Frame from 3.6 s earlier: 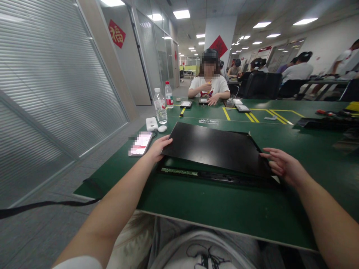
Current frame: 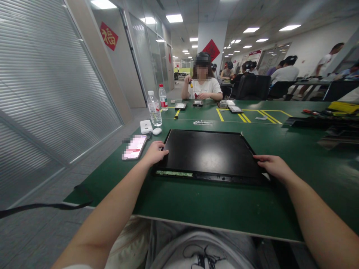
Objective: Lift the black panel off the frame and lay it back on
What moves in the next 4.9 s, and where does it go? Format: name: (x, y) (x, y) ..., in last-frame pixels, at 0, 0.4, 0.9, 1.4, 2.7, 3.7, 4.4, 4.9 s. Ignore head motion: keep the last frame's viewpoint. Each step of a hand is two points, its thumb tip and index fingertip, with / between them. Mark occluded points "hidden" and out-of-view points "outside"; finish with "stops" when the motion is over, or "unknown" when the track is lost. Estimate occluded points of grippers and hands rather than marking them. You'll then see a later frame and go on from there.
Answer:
left hand: (170, 152)/(166, 148) (169, 152)/(167, 150) (168, 152)/(167, 149) (170, 154)/(169, 146) (168, 169)/(172, 149) (161, 154)/(171, 148) stops

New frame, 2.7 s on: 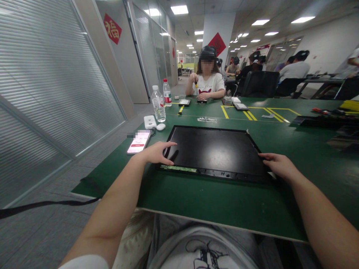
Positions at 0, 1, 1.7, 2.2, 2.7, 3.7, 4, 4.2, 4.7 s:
left hand: (172, 164)/(176, 145) (165, 150)/(175, 144) (163, 149)/(174, 144) (165, 149)/(174, 144) (165, 149)/(174, 144) (165, 146)/(170, 146) (168, 141)/(169, 137) (169, 140)/(168, 134) (172, 138)/(167, 132)

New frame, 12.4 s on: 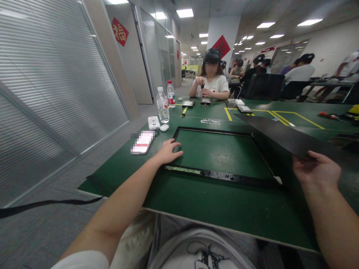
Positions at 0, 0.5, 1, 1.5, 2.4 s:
black flat panel: (292, 137) (260, 136) (235, 142) (213, 140) (214, 143)
left hand: (182, 153)/(181, 147) (173, 132)/(177, 134) (173, 136)/(177, 132) (165, 132)/(168, 124) (173, 138)/(176, 130)
right hand: (305, 154)/(313, 149) (307, 156)/(308, 145) (289, 156)/(282, 144) (268, 158)/(262, 152) (270, 158)/(269, 152)

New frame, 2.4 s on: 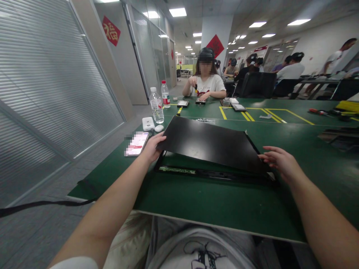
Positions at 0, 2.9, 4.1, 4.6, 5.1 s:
black flat panel: (209, 142) (213, 146) (214, 141) (218, 135) (230, 142)
left hand: (167, 138)/(171, 130) (173, 142)/(170, 140) (175, 143)/(170, 136) (172, 139)/(167, 133) (174, 141)/(171, 140)
right hand: (263, 154)/(263, 149) (275, 130)/(281, 122) (255, 150)/(255, 150) (266, 144)/(263, 139) (277, 143)/(276, 143)

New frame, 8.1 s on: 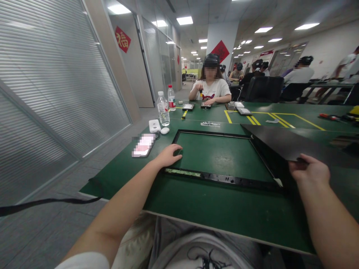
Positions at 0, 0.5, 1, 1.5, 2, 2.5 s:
black flat panel: hidden (270, 136) (236, 143) (220, 135) (224, 138) (222, 143)
left hand: (181, 156)/(183, 151) (182, 147)/(180, 139) (170, 136)/(176, 135) (169, 137)/(171, 127) (178, 145)/(174, 134) (180, 152)/(173, 141)

